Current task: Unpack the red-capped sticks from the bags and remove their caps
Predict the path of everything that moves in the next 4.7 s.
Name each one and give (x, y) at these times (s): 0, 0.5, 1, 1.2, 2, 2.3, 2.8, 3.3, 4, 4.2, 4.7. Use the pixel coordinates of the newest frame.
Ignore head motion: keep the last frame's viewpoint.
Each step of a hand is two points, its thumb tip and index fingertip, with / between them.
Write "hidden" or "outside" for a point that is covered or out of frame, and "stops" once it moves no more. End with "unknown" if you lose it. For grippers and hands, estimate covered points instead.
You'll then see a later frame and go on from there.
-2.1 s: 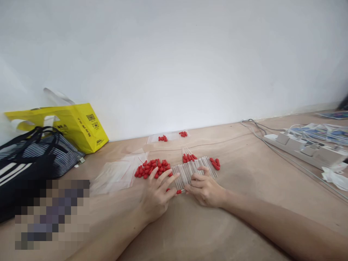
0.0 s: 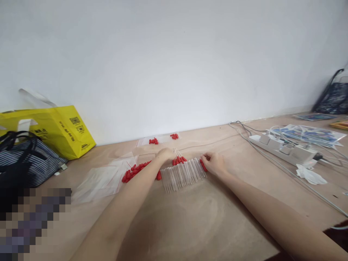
clear stick with red cap: (175, 156) (170, 180) (176, 186) (175, 190) (191, 170) hidden hidden hidden hidden hidden hidden
small red cap: hidden (158, 184) (167, 188) (167, 192) (134, 169) (149, 161) hidden hidden hidden hidden hidden
clear stick with red cap: hidden hidden hidden hidden hidden hidden (174, 157) (166, 149) (171, 184) (171, 185) (171, 190)
small red cap: hidden hidden hidden hidden hidden hidden hidden (162, 154) (163, 185) (163, 185) (163, 191)
left hand: (176, 156)/(175, 159) (159, 184)/(157, 185) (166, 188)/(168, 189) (162, 191)/(165, 193) (139, 169)/(138, 162) (150, 164)/(148, 162) (174, 159)/(171, 162) (164, 157)/(163, 161) (159, 188)/(163, 186) (162, 188)/(164, 185) (160, 190)/(164, 191)
right hand: (203, 156)/(202, 160) (180, 179)/(179, 167) (178, 185)/(174, 187) (178, 189)/(175, 191) (196, 167)/(188, 165) (188, 166)/(187, 170) (197, 157)/(197, 164) (192, 166)/(189, 167) (173, 184)/(167, 181) (177, 183)/(169, 185) (180, 187)/(170, 190)

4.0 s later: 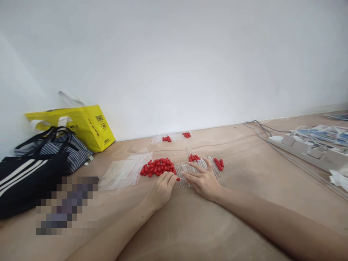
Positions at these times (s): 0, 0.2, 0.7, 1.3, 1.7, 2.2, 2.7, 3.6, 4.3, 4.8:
clear stick with red cap: (186, 178) (186, 179) (186, 184) (186, 185) (194, 167) (190, 172) hidden hidden hidden hidden
small red cap: (178, 179) (178, 179) (178, 185) (178, 186) (165, 171) (167, 157) hidden hidden hidden hidden
clear stick with red cap: hidden hidden hidden hidden hidden hidden (180, 155) (177, 148) (185, 180) (186, 186)
small red cap: hidden hidden hidden hidden hidden hidden hidden (176, 153) (177, 182) (178, 187)
left hand: (174, 181)/(178, 180) (178, 182)/(179, 179) (176, 183)/(179, 185) (172, 183)/(177, 186) (161, 174)/(166, 169) (167, 159)/(167, 156) (182, 154)/(180, 158) (179, 146)/(178, 152) (179, 183)/(181, 177) (177, 187)/(179, 189)
right hand: (188, 179)/(182, 175) (191, 178)/(184, 179) (195, 182)/(185, 184) (195, 180)/(190, 184) (199, 168)/(193, 167) (191, 169)/(188, 172) (198, 169)/(197, 165) (197, 173)/(195, 163) (187, 179)/(184, 181) (190, 182)/(189, 187)

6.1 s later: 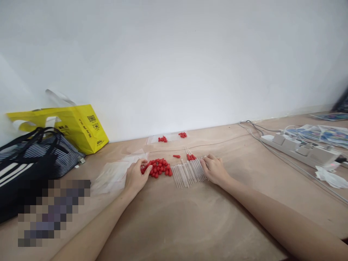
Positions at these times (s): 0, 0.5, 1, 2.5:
clear stick with red cap: (172, 156) (172, 156) (168, 154) (173, 179)
left hand: (150, 167)/(148, 164) (169, 155)/(169, 154) (172, 152)/(170, 153) (163, 180)/(166, 182)
right hand: (202, 160)/(201, 166) (201, 159)/(200, 164) (201, 160)/(200, 163) (188, 157)/(182, 157)

